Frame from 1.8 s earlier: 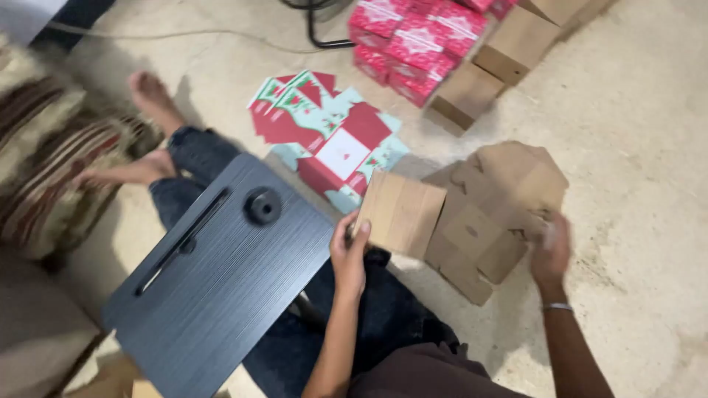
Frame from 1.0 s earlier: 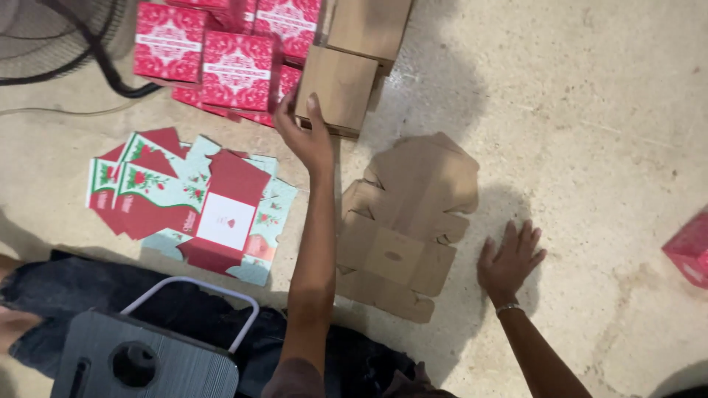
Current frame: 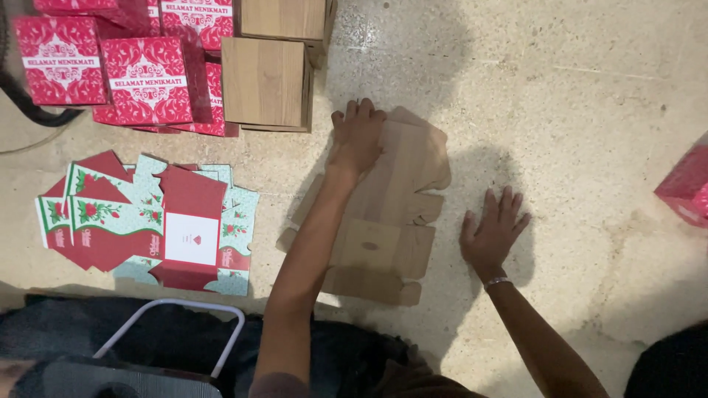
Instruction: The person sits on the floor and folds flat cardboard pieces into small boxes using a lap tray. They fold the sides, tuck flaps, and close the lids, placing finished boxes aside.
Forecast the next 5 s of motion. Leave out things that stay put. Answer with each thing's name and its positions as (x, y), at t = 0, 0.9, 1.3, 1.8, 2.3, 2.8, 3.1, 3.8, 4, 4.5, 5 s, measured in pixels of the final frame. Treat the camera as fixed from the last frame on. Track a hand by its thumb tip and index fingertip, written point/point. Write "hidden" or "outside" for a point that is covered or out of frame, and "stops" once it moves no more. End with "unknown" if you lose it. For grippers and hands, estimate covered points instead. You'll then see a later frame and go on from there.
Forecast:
foldable brown cardboard box blank: (382, 208) (378, 209) (372, 224) outside outside outside outside outside outside outside outside
left hand: (375, 149)/(381, 123) (378, 147)/(381, 124) (357, 156)/(362, 151) outside outside outside outside outside outside outside outside

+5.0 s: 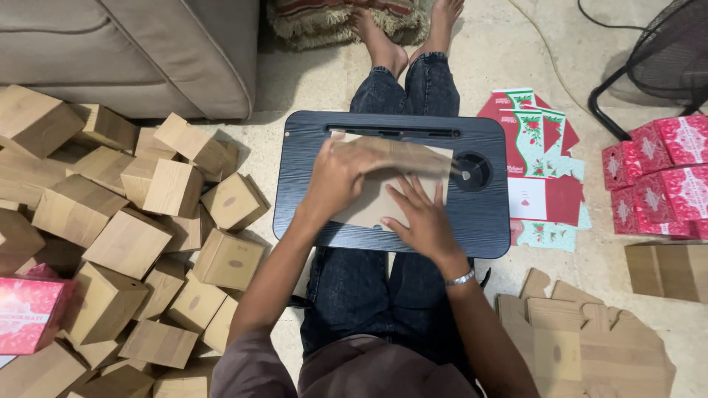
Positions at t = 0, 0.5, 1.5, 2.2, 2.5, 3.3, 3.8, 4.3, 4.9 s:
foldable brown cardboard box blank: (389, 182) (389, 196) (379, 205) (371, 184) (366, 199) (361, 212) (364, 199) (363, 197) (355, 205)
left hand: (374, 163)/(387, 163) (363, 235)/(384, 222) (380, 233)/(385, 207) (377, 240)/(364, 220) (372, 260)/(361, 229) (407, 255)/(413, 227) (369, 184)/(381, 136) (380, 184)/(383, 166) (332, 171)/(337, 132)
right hand: (383, 220)/(386, 188) (374, 197)/(377, 166) (406, 288)/(389, 261) (404, 229)/(411, 198) (419, 254)/(426, 261) (446, 182)/(433, 177) (389, 217)/(425, 181) (386, 213)/(432, 151) (374, 193)/(391, 172)

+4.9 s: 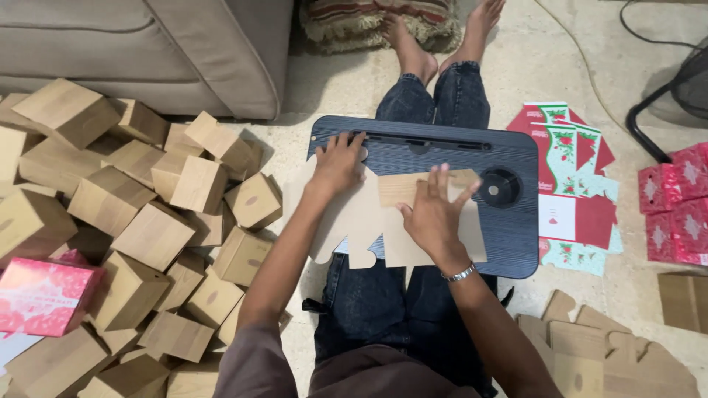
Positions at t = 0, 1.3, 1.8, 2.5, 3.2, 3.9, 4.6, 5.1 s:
foldable brown cardboard box blank: (378, 212) (404, 217) (399, 218) (403, 217) (412, 220) (403, 216) (393, 213) (390, 209)
left hand: (357, 177)/(365, 137) (335, 179)/(334, 166) (337, 279)/(338, 205) (330, 226)/(345, 219) (383, 235)/(356, 219) (382, 236)/(379, 213) (388, 231)/(368, 203) (390, 230)/(379, 208)
right hand: (399, 202)/(417, 181) (368, 204)/(355, 166) (334, 215)/(343, 181) (339, 248)/(341, 190) (381, 232)/(388, 188) (432, 270)/(419, 243) (445, 298)/(442, 236) (456, 246)/(474, 243)

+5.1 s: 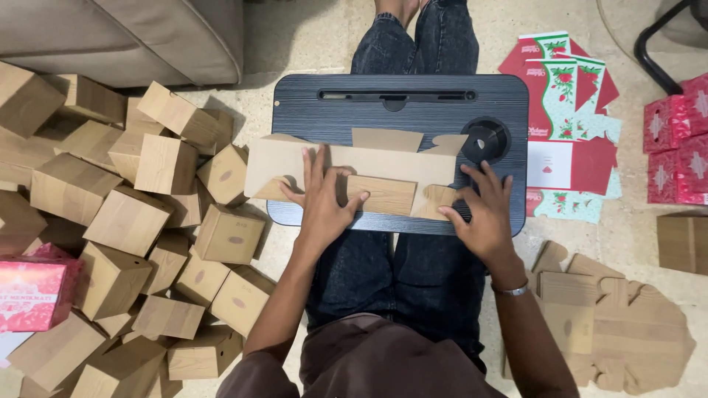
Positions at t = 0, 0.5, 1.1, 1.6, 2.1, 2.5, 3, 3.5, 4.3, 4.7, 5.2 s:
foldable brown cardboard box blank: (365, 175) (363, 186) (357, 192) (349, 188) (363, 154) (366, 153) (355, 149) (359, 142) (377, 136) (378, 141) (370, 138)
left hand: (366, 198)/(351, 176) (379, 208)/(381, 196) (384, 209)/(387, 191) (383, 206)/(385, 191) (337, 192)/(318, 161) (340, 193)/(329, 171) (372, 194)/(377, 185) (371, 194)/(388, 191) (316, 188)/(314, 177) (314, 240)/(326, 207) (320, 188)/(313, 192)
right hand: (439, 208)/(458, 203) (443, 216)/(449, 214) (431, 192)/(436, 190) (400, 212)/(401, 199) (404, 200)/(398, 188) (412, 194)/(406, 180) (400, 198)/(390, 180) (399, 196)/(393, 181) (373, 257)/(362, 248) (363, 211)/(352, 204) (349, 183)/(344, 181)

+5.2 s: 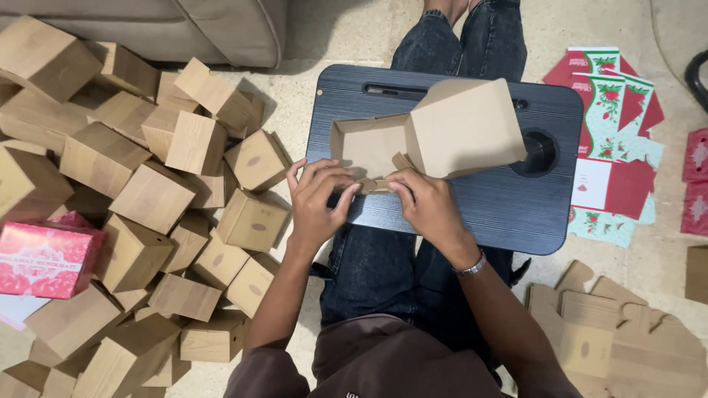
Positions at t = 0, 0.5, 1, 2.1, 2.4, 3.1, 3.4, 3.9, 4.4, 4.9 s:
foldable brown cardboard box blank: (418, 138) (417, 139) (410, 141) (420, 135) (426, 135) (429, 136) (423, 143) (436, 166) (435, 161) (438, 159)
left hand: (360, 184)/(352, 187) (377, 187)/(373, 194) (371, 178)/(368, 183) (395, 192)/(398, 187) (415, 236)/(411, 196) (402, 64)/(417, 47) (396, 74)/(413, 73) (409, 154)/(419, 110) (402, 203)/(408, 134) (406, 146)/(402, 112)
right hand: (389, 182)/(384, 180) (382, 189)/(377, 184) (400, 176)/(402, 173) (390, 198)/(383, 169) (444, 229)/(429, 181) (482, 72)/(480, 51) (481, 83)/(470, 69) (510, 141)/(491, 88) (469, 208)/(480, 130) (502, 126)/(485, 134)

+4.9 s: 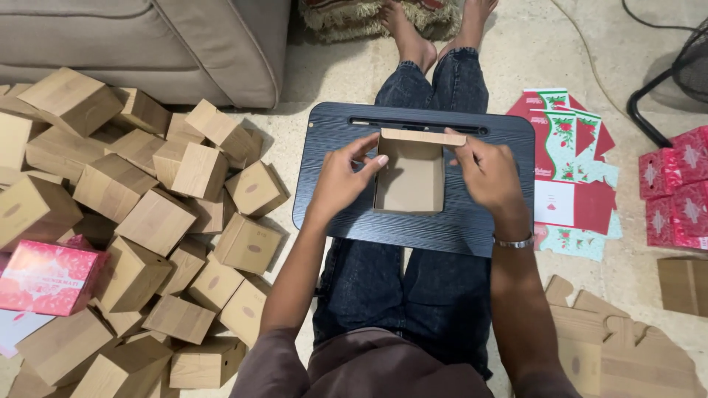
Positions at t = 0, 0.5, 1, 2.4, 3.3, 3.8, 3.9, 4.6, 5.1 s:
foldable brown cardboard box blank: (413, 171) (410, 172) (414, 173) (415, 176) (415, 174) (415, 175) (416, 174) (412, 172) (449, 185)
left hand: (385, 161)/(380, 134) (390, 164)/(380, 157) (392, 166)/(375, 150) (385, 188)/(378, 166) (386, 188)/(381, 166) (385, 188)/(381, 168) (383, 189)/(381, 168) (390, 203)/(401, 193) (436, 217)/(407, 179)
right hand: (463, 142)/(451, 150) (463, 146)/(477, 185) (452, 151)/(450, 143) (453, 172)/(448, 149) (454, 172)/(450, 148) (459, 177)/(451, 151) (456, 181)/(448, 154) (434, 207)/(425, 188) (463, 236)/(491, 197)

